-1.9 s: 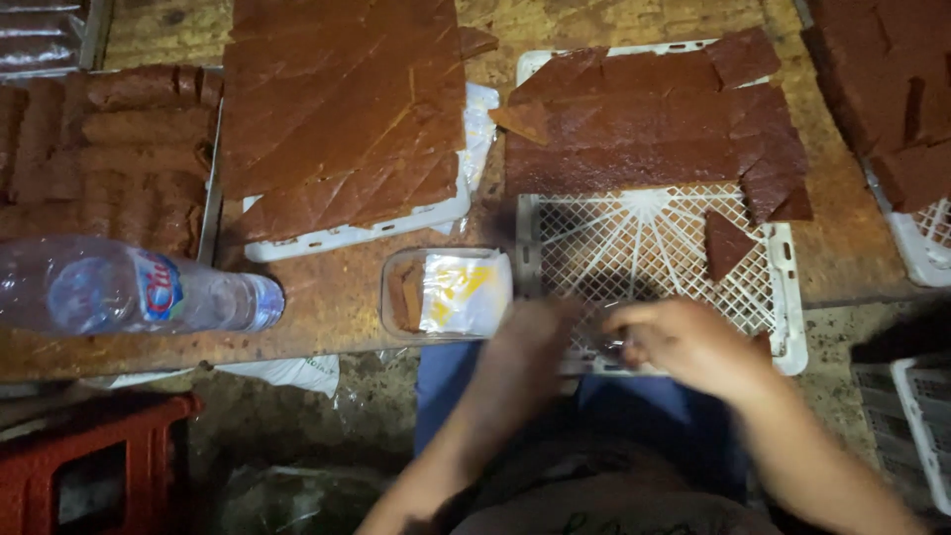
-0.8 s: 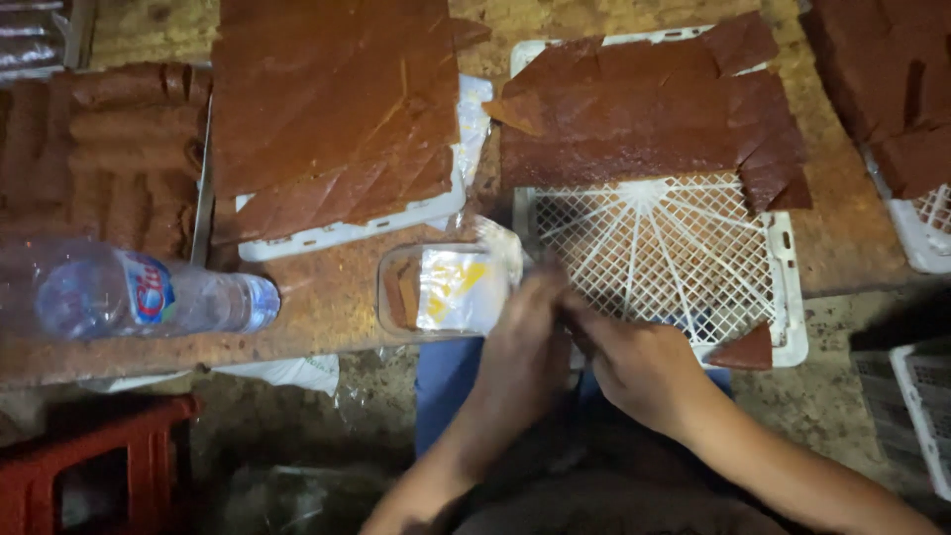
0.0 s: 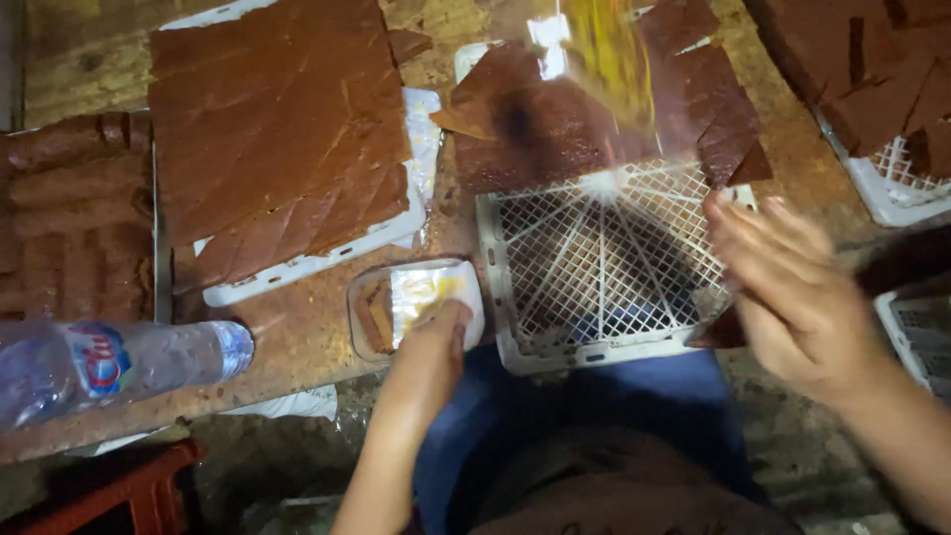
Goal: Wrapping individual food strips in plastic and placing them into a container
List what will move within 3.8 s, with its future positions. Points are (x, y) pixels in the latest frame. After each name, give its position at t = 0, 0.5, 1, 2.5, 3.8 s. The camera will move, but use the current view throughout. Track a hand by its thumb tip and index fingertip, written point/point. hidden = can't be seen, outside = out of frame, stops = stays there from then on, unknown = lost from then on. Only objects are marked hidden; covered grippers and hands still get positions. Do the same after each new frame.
white plastic mesh tray: (600, 184) (600, 184) (600, 184) (600, 184) (622, 251)
brown triangular food piece: (721, 330) (646, 329) hidden hidden hidden
clear plastic wrapper with yellow print: (432, 297) (450, 301) (597, 129) hidden hidden
left hand: (461, 328)/(465, 324) (480, 355)/(503, 312) (509, 335)/(497, 303) (460, 322)/(454, 319) (450, 337)/(456, 332)
right hand: (726, 294)/(686, 282) (669, 338)/(666, 328) (660, 216)/(674, 170) (609, 221)/(590, 203) (612, 414)/(624, 425)

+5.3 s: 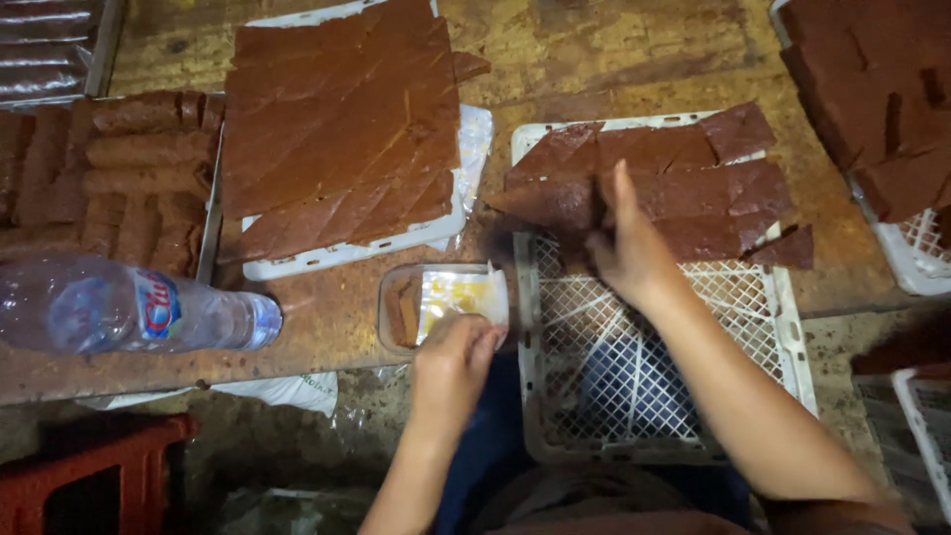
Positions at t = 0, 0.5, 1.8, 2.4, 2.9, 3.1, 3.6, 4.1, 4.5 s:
brown triangular food piece: hidden hidden (636, 242) (640, 308) (608, 340) hidden hidden hidden hidden
left hand: (494, 326)/(494, 325) (534, 325)/(535, 314) (579, 375)/(617, 335) (477, 322)/(485, 307) (555, 347)/(567, 321) (500, 331)/(499, 323) (518, 329)/(526, 305) (528, 341)/(532, 319) (482, 330)/(484, 321)
right hand: (606, 241)/(609, 178) (552, 337)/(541, 324) (601, 348)/(580, 327) (619, 332)/(628, 292) (623, 328)/(599, 339) (657, 217)/(630, 180) (646, 314)/(665, 303) (650, 312)/(616, 285) (639, 297)/(647, 281)

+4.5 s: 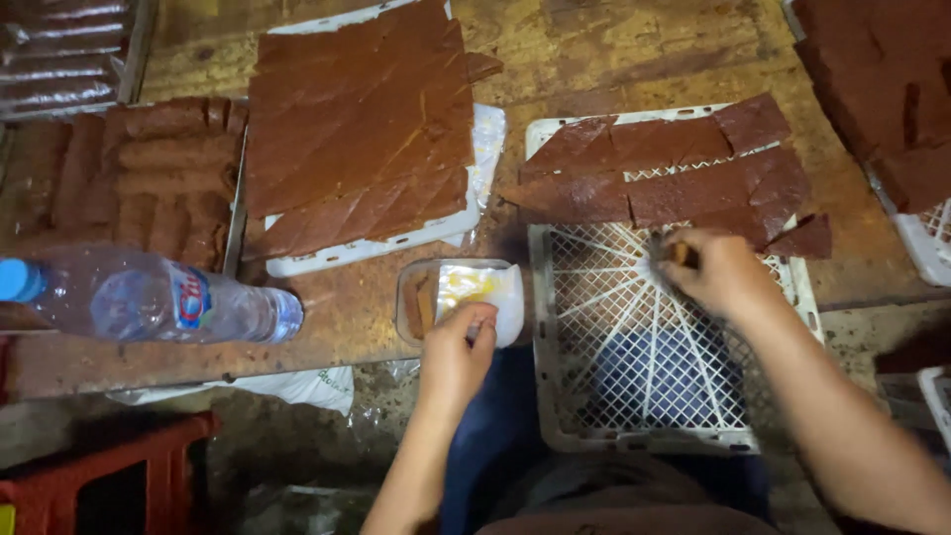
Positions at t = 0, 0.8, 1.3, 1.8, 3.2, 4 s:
left hand: (496, 323)/(498, 314) (505, 331)/(500, 329) (526, 325)/(539, 295) (518, 320)/(515, 310) (497, 323)/(503, 319) (517, 335)/(522, 323)
right hand: (651, 290)/(659, 274) (704, 292)/(681, 244) (635, 335)/(640, 321) (702, 272)/(678, 244) (547, 242)/(557, 235) (561, 184)/(532, 164)

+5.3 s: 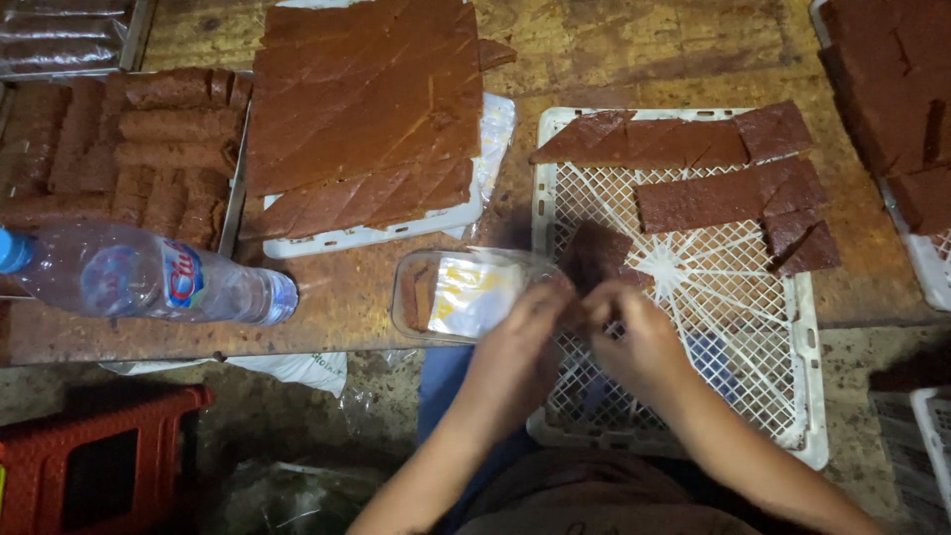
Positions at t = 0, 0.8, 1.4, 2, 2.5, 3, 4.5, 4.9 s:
brown triangular food piece: hidden hidden hidden hidden hidden hidden (655, 223) (627, 288)
clear plastic wrapper with yellow print: hidden (478, 292) (557, 313) hidden hidden hidden hidden hidden
left hand: (547, 348)/(569, 294) (502, 318)/(507, 310) (571, 389)/(608, 342) (515, 328)/(515, 325) (528, 315)/(542, 278) (513, 333)/(507, 329) (532, 315)/(533, 313) (528, 314)/(543, 300)
right hand: (572, 327)/(579, 296) (598, 338)/(597, 309) (606, 340)/(585, 308) (590, 286)/(588, 244) (566, 322)/(544, 295) (614, 242)/(603, 190) (633, 269)/(638, 239) (638, 300)/(656, 283)

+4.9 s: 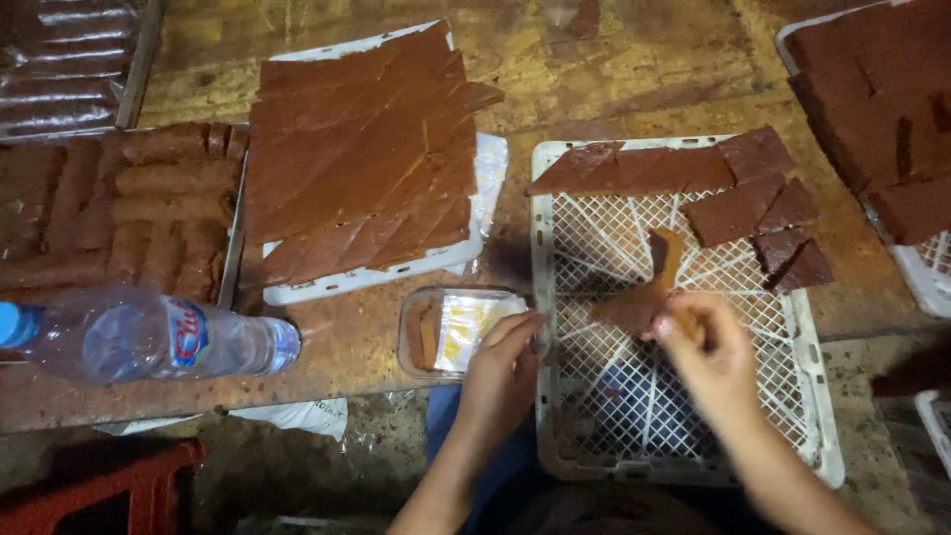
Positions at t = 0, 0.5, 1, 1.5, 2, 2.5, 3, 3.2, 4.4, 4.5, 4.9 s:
brown triangular food piece: (666, 256) (666, 256) (693, 259) hidden hidden hidden hidden hidden hidden hidden hidden
brown triangular food piece: hidden hidden hidden (723, 216) (723, 216) (697, 226) (633, 327) (634, 315) hidden hidden hidden
brown triangular food piece: hidden hidden hidden hidden hidden hidden (741, 223) (741, 223) (741, 223) (741, 223) (649, 334)
left hand: (536, 340)/(550, 325) (585, 380)/(609, 348) (505, 346)/(514, 334) (572, 347)/(601, 290) (514, 350)/(528, 295) (537, 351)/(550, 300) (599, 393)/(629, 339) (554, 368)/(571, 344) (518, 354)/(506, 363) (509, 351)/(507, 351) (522, 344)/(527, 338)
right hand: (643, 319)/(659, 301) (629, 356)/(609, 357) (672, 275)/(687, 241) (597, 336)/(591, 331) (712, 242)/(733, 240) (693, 266)/(711, 224) (609, 346)/(619, 331) (661, 317)/(629, 298) (788, 154)/(808, 131) (786, 144)/(837, 137) (647, 282)/(645, 245)

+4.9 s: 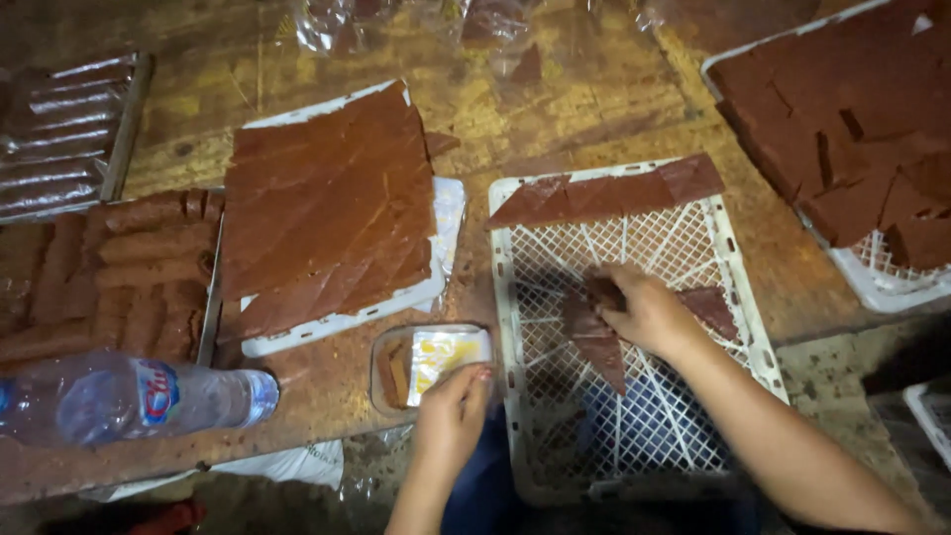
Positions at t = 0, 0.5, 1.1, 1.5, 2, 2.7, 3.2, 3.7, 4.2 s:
brown triangular food piece: (603, 358) (626, 320) stops
clear plastic wrapper with yellow print: hidden hidden hidden hidden (452, 358) (450, 357) (539, 356) (492, 75) (492, 75)
left hand: (486, 378)/(492, 372) (529, 405)/(547, 348) (479, 391)/(479, 387) (512, 387)/(528, 342) (484, 395)/(484, 393) (481, 366)/(483, 361) (553, 402)/(571, 376) (390, 253)/(377, 223) (223, 373)/(129, 443)
right hand: (602, 308)/(597, 273) (561, 377)/(549, 358) (590, 380)/(590, 347) (556, 398)/(533, 363) (574, 352)/(571, 355) (556, 382)/(527, 363) (570, 368)/(562, 355) (571, 364)/(563, 327) (570, 365)/(566, 323)

